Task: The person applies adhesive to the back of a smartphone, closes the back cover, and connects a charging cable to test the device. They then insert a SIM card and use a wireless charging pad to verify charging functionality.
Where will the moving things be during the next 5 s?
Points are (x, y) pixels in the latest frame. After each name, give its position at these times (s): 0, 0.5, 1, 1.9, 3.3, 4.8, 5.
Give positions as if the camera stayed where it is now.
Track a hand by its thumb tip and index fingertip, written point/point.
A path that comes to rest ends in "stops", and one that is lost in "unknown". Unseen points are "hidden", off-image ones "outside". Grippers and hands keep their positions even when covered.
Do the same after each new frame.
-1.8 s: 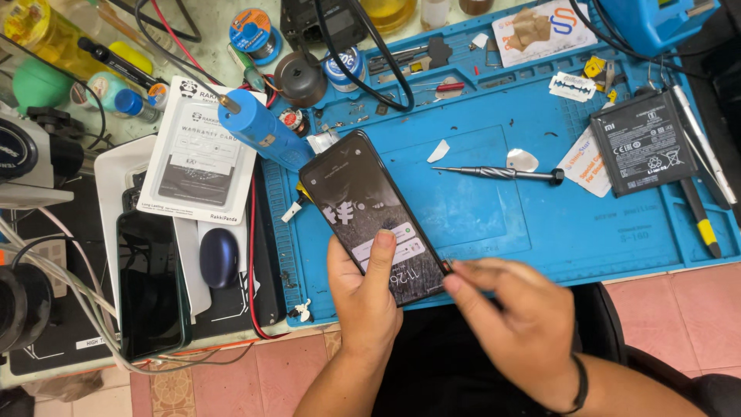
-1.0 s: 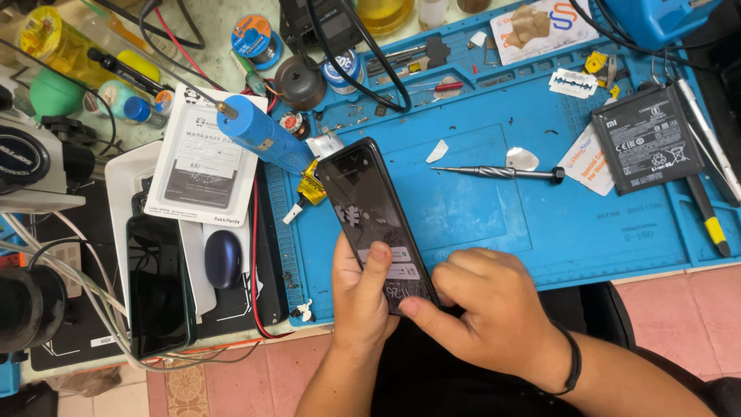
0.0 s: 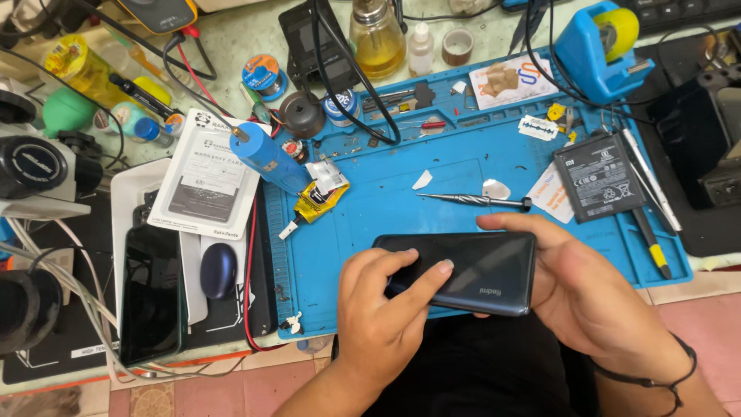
dark blue Redmi smartphone: (454, 273) (451, 267) (444, 269) (443, 270) (445, 263) (453, 254) (455, 255)
black phone back cover: (318, 46) (318, 46) (318, 46) (318, 46) (318, 46) outside (313, 58)
left hand: (422, 296)/(440, 265) (422, 314)/(395, 277) (402, 304)/(388, 256) (387, 296)/(377, 247) (487, 288)/(463, 238) (495, 289)/(474, 270) (494, 290)/(473, 277)
right hand: (511, 270)/(493, 243) (490, 261)/(479, 223) (489, 269)/(481, 237) (421, 352)/(399, 319) (502, 252)/(492, 221) (422, 38)/(416, 30) (417, 133)/(417, 121)

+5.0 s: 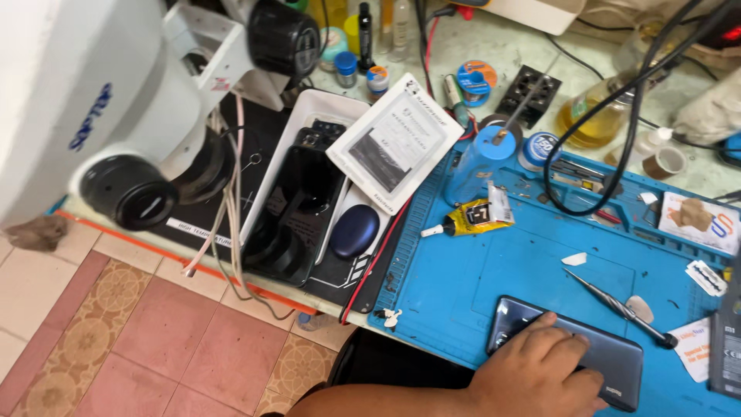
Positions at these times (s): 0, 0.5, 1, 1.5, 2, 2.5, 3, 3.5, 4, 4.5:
dark blue Redmi smartphone: (565, 352) (585, 338) (610, 338) (562, 354) (551, 348) (563, 354) (590, 369) (586, 364) stops
black phone back cover: (602, 121) (343, 208) (306, 189) stops
black cube fan lamp with green LED: (528, 97) (528, 97) (528, 97) (528, 97) (528, 83) (665, 34) outside (556, 382) (538, 384) outside
left hand: (594, 410)/(577, 384) (581, 412)/(565, 389) (589, 411)/(582, 381) (591, 412)/(583, 384) (579, 373)/(562, 353) (589, 405)/(586, 383) (545, 347)/(548, 330) (526, 327)/(523, 300) (524, 325)/(522, 297) (549, 378)/(544, 323)
right hand: (625, 233)/(623, 220) (393, 298)/(387, 278) (448, 333)/(425, 303) (653, 75)/(671, 69) (510, 123)/(543, 76) (616, 88)/(676, 12) (721, 361)/outside (520, 400)/(568, 346) (501, 405)/(546, 352) outside/(656, 380)

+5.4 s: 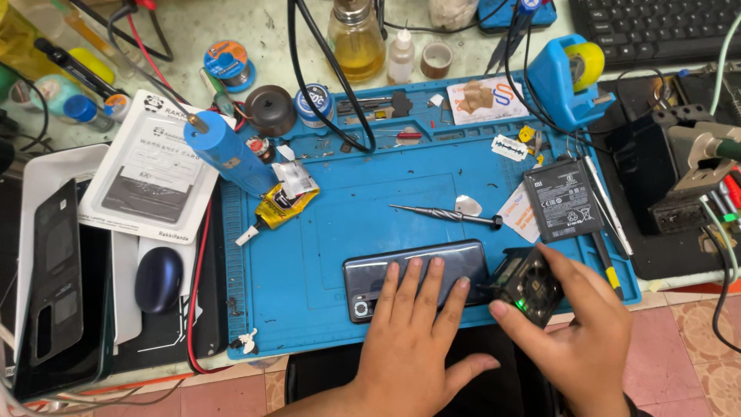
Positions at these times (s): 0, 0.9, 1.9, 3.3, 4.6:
dark blue Redmi smartphone: (416, 281) (410, 285) (430, 278) (422, 282) (415, 280)
black cube fan lamp with green LED: (528, 286) (401, 241) (342, 301) (443, 236) (462, 319)
left hand: (489, 361)/(458, 281) (479, 359)/(468, 281) (482, 357)/(471, 302) (489, 364)/(470, 281) (386, 315)/(386, 273)
right hand: (493, 301)/(538, 245) (384, 272)/(398, 215) (337, 328)/(318, 263) (428, 265)/(431, 208) (452, 344)/(466, 275)

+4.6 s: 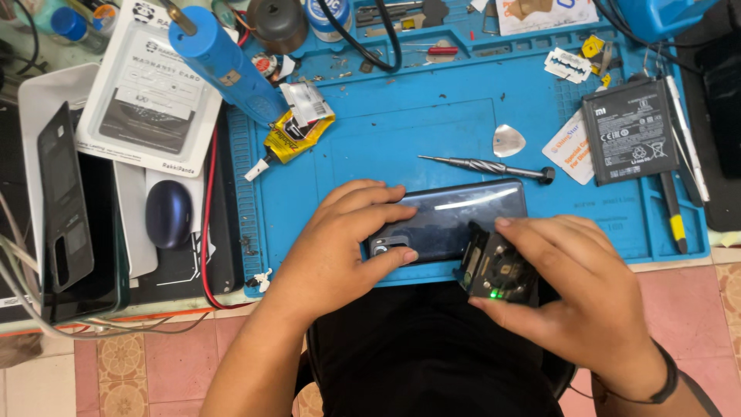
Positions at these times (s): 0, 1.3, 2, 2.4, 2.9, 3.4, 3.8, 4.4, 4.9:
black cube fan lamp with green LED: (500, 269) (401, 282) (532, 247) (548, 214) (528, 183) (468, 184) (416, 181) (376, 225) (377, 220)
silver precision screwdriver: (486, 167) (486, 167) (486, 167) (486, 167) (495, 136) (496, 129) stops
left hand: (409, 260)/(411, 213) (383, 235)/(350, 137) (377, 226)/(387, 191) (396, 242)/(386, 194) (420, 270)/(375, 170) (419, 275)/(334, 160) (420, 273)/(305, 159) (417, 269)/(295, 165) (332, 290)/(262, 159)
right hand: (484, 294)/(511, 219) (394, 318)/(385, 249) (500, 276)/(539, 201) (517, 240)/(562, 170) (497, 216)/(523, 136) (439, 225)/(445, 142) (400, 224)/(396, 142) (375, 262)/(352, 191) (375, 276)/(348, 199)

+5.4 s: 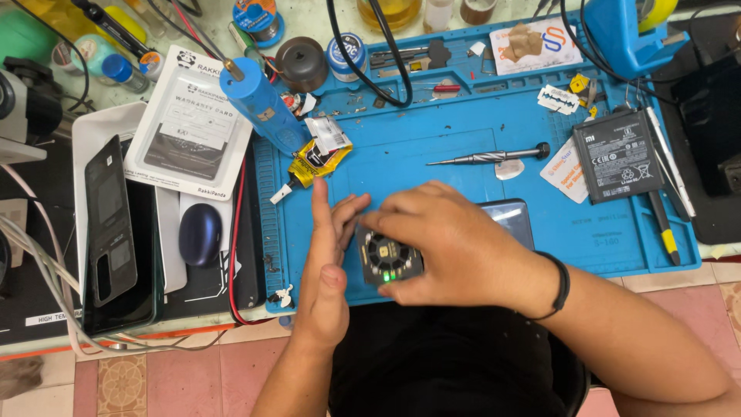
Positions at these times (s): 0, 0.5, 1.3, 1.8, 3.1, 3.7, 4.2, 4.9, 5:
black cube fan lamp with green LED: (389, 255) (461, 271) (544, 260) (563, 239) (511, 264) (430, 283) (438, 284) (530, 258) (542, 254)
left hand: (325, 271)/(319, 181) (378, 235)/(352, 186) (428, 288)/(381, 200) (424, 283)/(381, 198) (408, 277)/(366, 192) (338, 247)/(340, 184) (347, 244)/(345, 187) (355, 243)/(352, 191) (356, 243)/(352, 191)
right hand: (393, 294)/(368, 227) (451, 308)/(434, 239) (525, 298)/(531, 220) (537, 273)/(555, 194) (496, 294)/(510, 222) (422, 312)/(414, 249) (430, 313)/(423, 247) (514, 290)/(529, 212) (523, 288)/(539, 209)

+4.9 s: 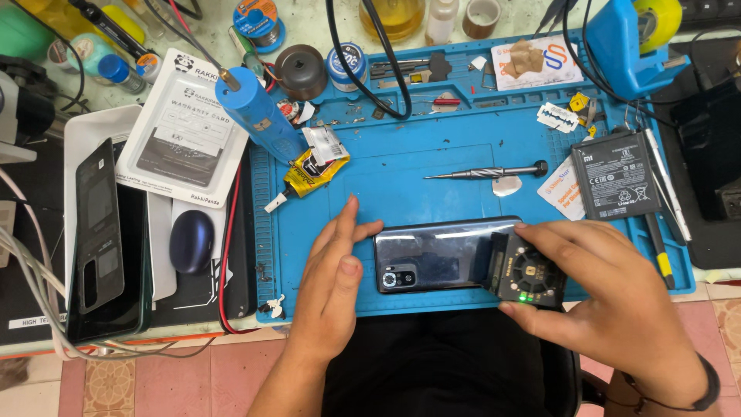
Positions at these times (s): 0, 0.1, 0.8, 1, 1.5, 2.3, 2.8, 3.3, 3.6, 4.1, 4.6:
dark blue Redmi smartphone: (449, 255) (450, 254) (452, 254) (452, 255) (453, 258) (451, 255) (452, 256) (453, 256) (467, 254) stops
black cube fan lamp with green LED: (528, 273) (540, 270) (551, 226) (532, 214) (400, 225) (382, 257) (385, 272) (471, 286) (428, 294) (540, 265) (555, 240)
left hand: (353, 254)/(351, 200) (354, 254)/(351, 200) (421, 301)/(357, 197) (421, 302)/(355, 197) (429, 321)/(327, 195) (426, 351)/(316, 195) (347, 292)/(324, 192) (353, 262)/(344, 196) (350, 262)/(345, 195) (355, 260)/(351, 198) (399, 282)/(356, 197)
right hand: (511, 305)/(527, 227) (519, 304)/(538, 225) (528, 254)/(553, 184) (510, 247)/(527, 174) (392, 264)/(384, 197) (386, 295)/(361, 234) (390, 316)/(364, 250) (461, 324)/(448, 253) (428, 329)/(411, 256) (522, 298)/(536, 222) (534, 280)/(554, 202)

